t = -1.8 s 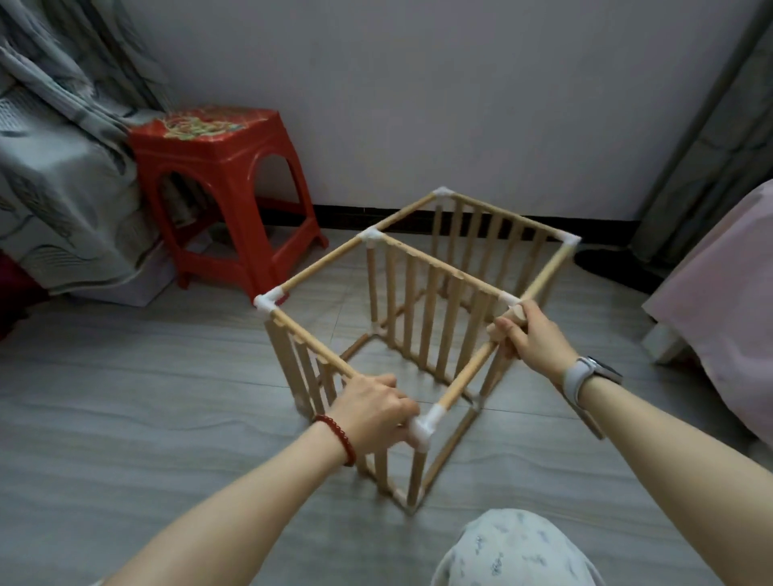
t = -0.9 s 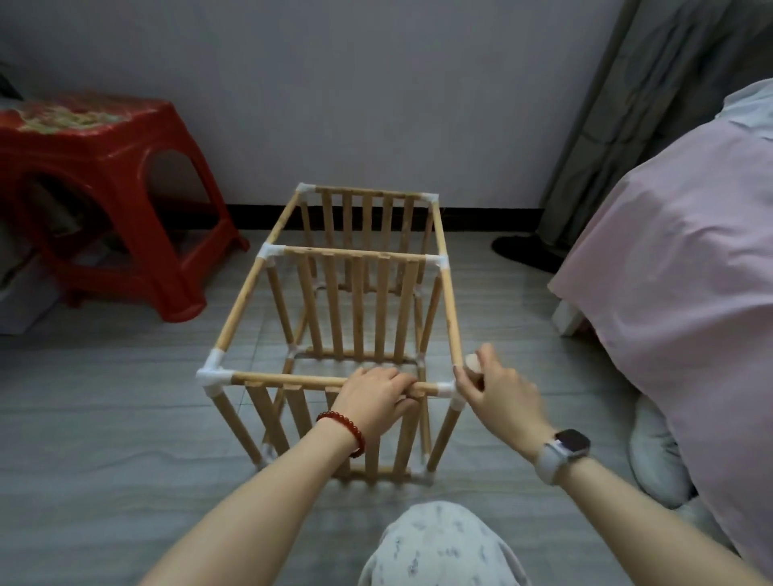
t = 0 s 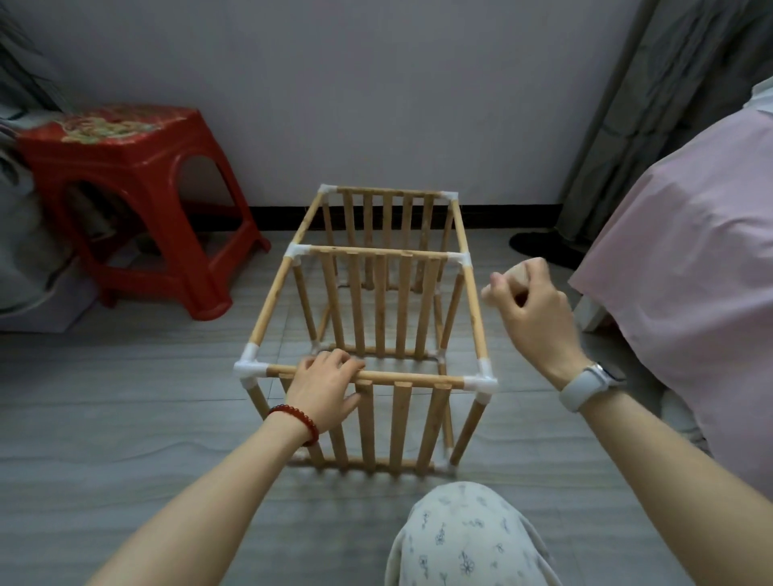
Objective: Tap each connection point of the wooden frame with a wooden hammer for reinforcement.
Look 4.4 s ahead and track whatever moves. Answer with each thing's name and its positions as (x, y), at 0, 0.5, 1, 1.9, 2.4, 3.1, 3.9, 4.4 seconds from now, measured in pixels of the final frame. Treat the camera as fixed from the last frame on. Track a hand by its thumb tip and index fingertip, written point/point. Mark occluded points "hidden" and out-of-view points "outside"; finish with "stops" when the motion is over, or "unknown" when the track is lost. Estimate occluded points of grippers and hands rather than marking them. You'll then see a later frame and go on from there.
wooden slatted rack with white connectors: (377, 312) (367, 311) (405, 313) (392, 320) (383, 322) (379, 328) (375, 338) (362, 307)
small wooden hammer: (515, 283) (436, 350) (520, 342) (626, 263) (542, 360) (531, 360) (498, 248) (453, 168)
left hand: (367, 387)/(367, 359) (282, 388)/(274, 383) (459, 395)/(435, 401) (489, 369)/(458, 370) (481, 364)/(455, 368) (406, 385)/(405, 356) (378, 282)/(371, 270) (367, 210)/(359, 177)
right hand: (493, 278)/(504, 285) (415, 350)/(427, 356) (495, 338)/(511, 348) (611, 252)/(632, 252) (523, 345)/(534, 343) (516, 352)/(528, 351) (483, 243)/(502, 247) (442, 163)/(461, 170)

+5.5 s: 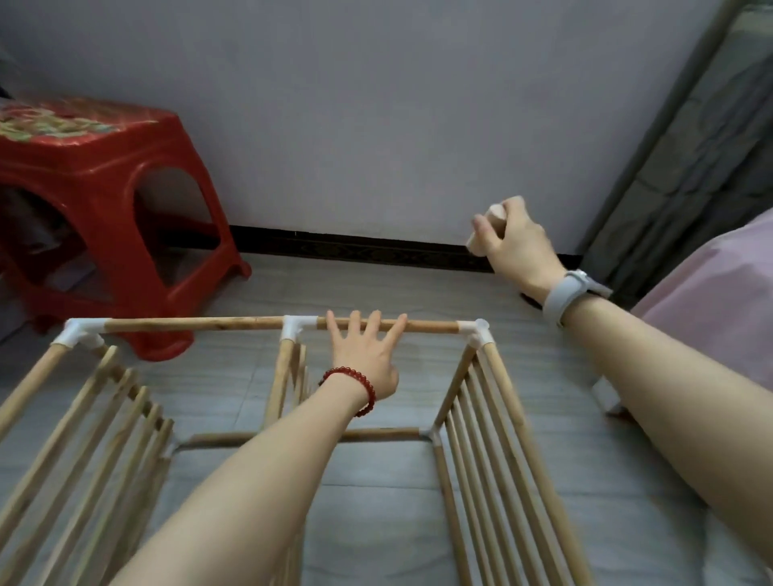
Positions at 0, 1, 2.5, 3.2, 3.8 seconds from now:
wooden slatted rack with white connectors: (287, 465) (285, 444) (292, 546) (294, 530) (290, 531)
small wooden hammer: (493, 224) (490, 270) (745, 465) (634, 505) (388, 536)
left hand: (393, 359)/(403, 307) (391, 361)/(404, 305) (506, 560)/(511, 519) (509, 552)/(510, 520) outside/(261, 539)
right hand: (476, 211)/(493, 216) (475, 265)/(490, 270) (692, 445)/(712, 461) (626, 471)/(644, 492) (343, 548)/(389, 522)

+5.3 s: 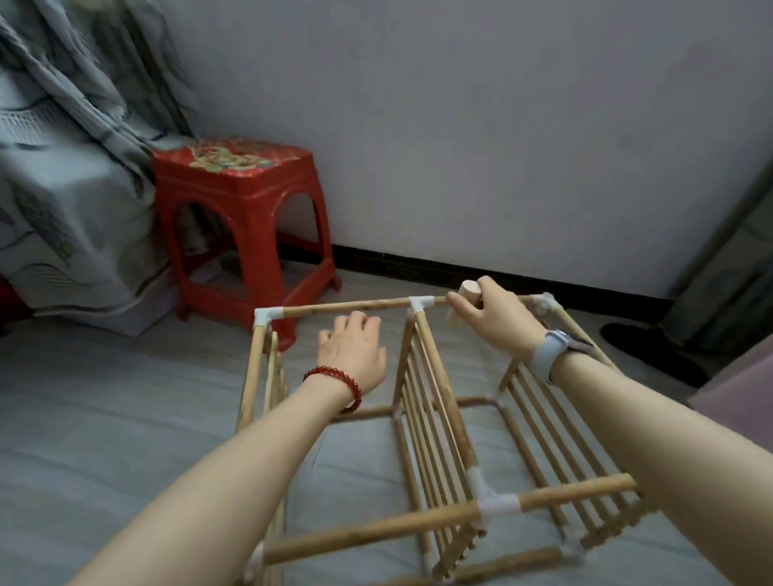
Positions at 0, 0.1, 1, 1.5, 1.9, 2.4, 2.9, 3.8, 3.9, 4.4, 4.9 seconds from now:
wooden slatted rack with white connectors: (429, 429) (432, 414) (423, 384) (409, 378) (387, 386) (381, 392) (404, 413) (439, 356) (449, 353) (459, 357) (465, 359)
small wooden hammer: (467, 297) (450, 275) (428, 246) (274, 247) (254, 219) (262, 280) (340, 348) (594, 353) (670, 319) (587, 435) (639, 436)
left hand: (383, 341)/(378, 315) (381, 316)/(374, 287) (380, 323)/(383, 284) (273, 332)/(267, 342) (269, 337)/(266, 352) (264, 346)/(255, 334) (242, 479)/(264, 425) (503, 442)/(481, 433) (510, 440)/(489, 431) (513, 441)/(492, 433) (552, 464)/(528, 448)
right hand: (446, 292)/(467, 302) (431, 272)/(450, 282) (413, 244)/(430, 250) (254, 239)/(278, 243) (236, 224)/(260, 228) (246, 282)/(266, 284) (318, 346)/(334, 351) (566, 347)/(593, 349) (651, 312)/(665, 317) (562, 428)/(581, 431) (616, 419)/(628, 436)

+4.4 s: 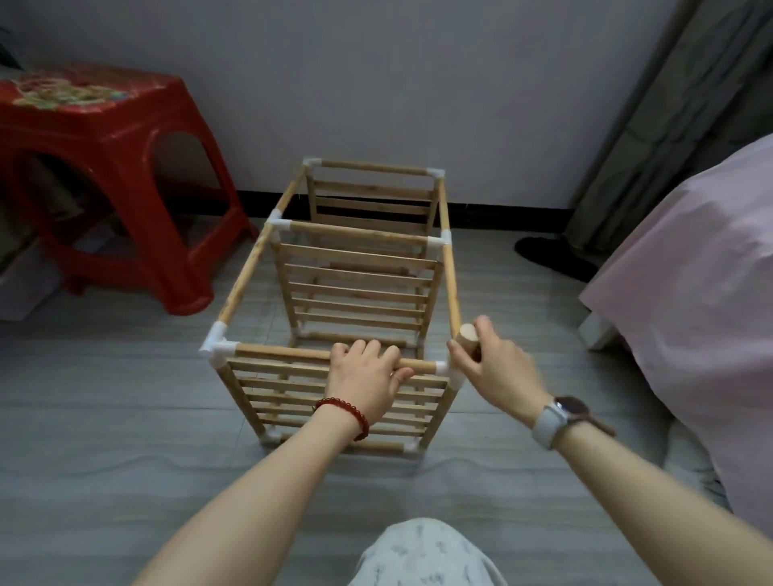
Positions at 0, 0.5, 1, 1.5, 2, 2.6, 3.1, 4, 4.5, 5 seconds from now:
wooden slatted rack with white connectors: (353, 290) (359, 291) (346, 267) (329, 296) (331, 300) (343, 326) (347, 325) (370, 327) (372, 328) (338, 313)
small wooden hammer: (467, 342) (512, 335) (520, 340) (452, 317) (478, 339) (610, 276) (448, 336) (429, 314) (439, 343) (417, 306)
left hand: (408, 360)/(393, 357) (442, 374)/(426, 364) (447, 288)/(428, 300) (396, 350)/(409, 360) (394, 361)/(390, 347) (451, 370)/(438, 366) (313, 354)/(306, 327) (377, 389)/(371, 381) (312, 368)/(321, 354) (222, 437)/(215, 423)
right hand: (445, 340)/(463, 340) (493, 324)/(504, 337) (519, 306)/(513, 320) (445, 285)/(441, 300) (458, 337)/(467, 340) (571, 275)/(584, 286) (426, 333)/(448, 339) (416, 301)/(435, 305) (418, 340)/(433, 348) (400, 296)/(415, 307)

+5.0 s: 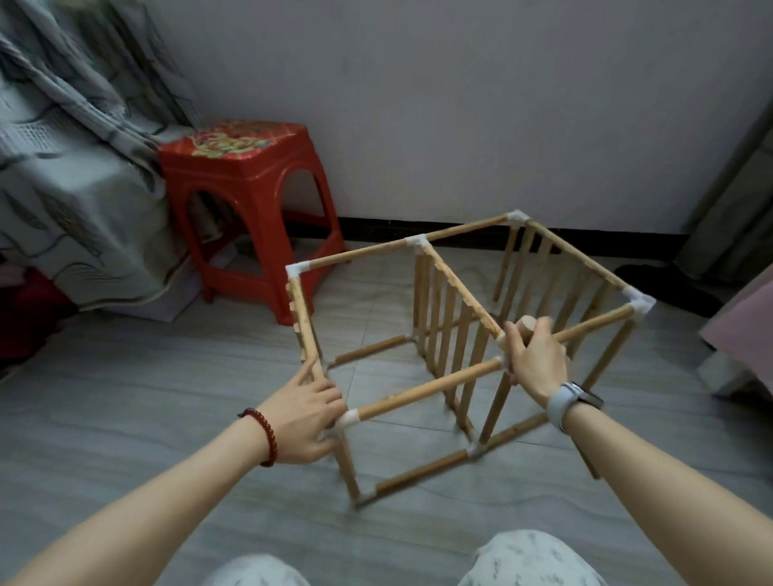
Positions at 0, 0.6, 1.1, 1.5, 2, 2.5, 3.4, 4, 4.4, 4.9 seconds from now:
wooden slatted rack with white connectors: (449, 332) (421, 324) (430, 329) (428, 325) (416, 327) (421, 318) (433, 323) (446, 330) (452, 330) (452, 338)
small wooden hammer: (525, 331) (580, 307) (662, 290) (609, 364) (534, 359) (603, 312) (552, 347) (510, 269) (527, 268) (631, 340)
left hand: (347, 435)/(338, 421) (545, 385)/(533, 386) (513, 399)/(494, 390) (484, 414)/(479, 389) (365, 441)/(368, 425) (555, 418)/(547, 383) (419, 353)/(411, 305) (448, 366)/(443, 360) (455, 373)/(454, 368) (516, 387)/(514, 352)
right hand: (509, 320)/(523, 332) (560, 303)/(580, 307) (637, 282)/(651, 292) (587, 350)/(601, 362) (514, 358)/(528, 366) (579, 311)/(598, 314) (532, 345)/(553, 349) (487, 264)/(505, 270) (509, 270)/(525, 272) (626, 312)/(624, 326)

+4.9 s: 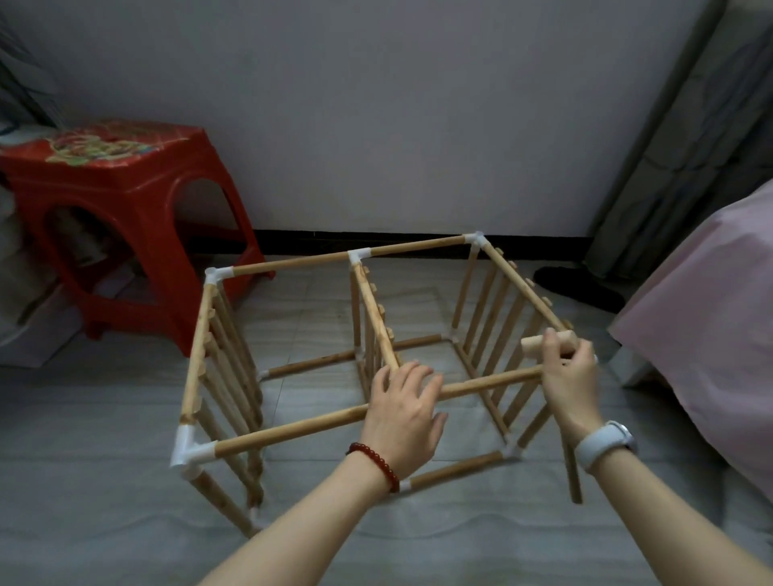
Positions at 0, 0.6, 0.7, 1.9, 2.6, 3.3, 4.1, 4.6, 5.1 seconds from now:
wooden slatted rack with white connectors: (374, 369) (367, 346) (349, 332) (256, 388) (253, 385) (242, 412) (297, 372) (296, 379) (289, 394)
small wooden hammer: (553, 356) (558, 283) (540, 243) (525, 142) (479, 203) (276, 287) (708, 39) (504, 233) (379, 286)
left hand: (444, 419)/(440, 380) (454, 326)/(446, 324) (432, 307)/(427, 306) (373, 269)/(350, 256) (369, 271)/(327, 229) (64, 355)/(55, 377) (445, 314)/(410, 218) (402, 325)/(394, 230) (106, 300)/(105, 296)
right hand: (547, 328)/(546, 342) (577, 246)/(556, 260) (555, 195)/(536, 215) (488, 137)/(513, 154) (462, 170)/(501, 159) (254, 290)/(267, 279) (624, 44)/(657, 42) (476, 239)/(507, 228) (350, 293)/(366, 261)

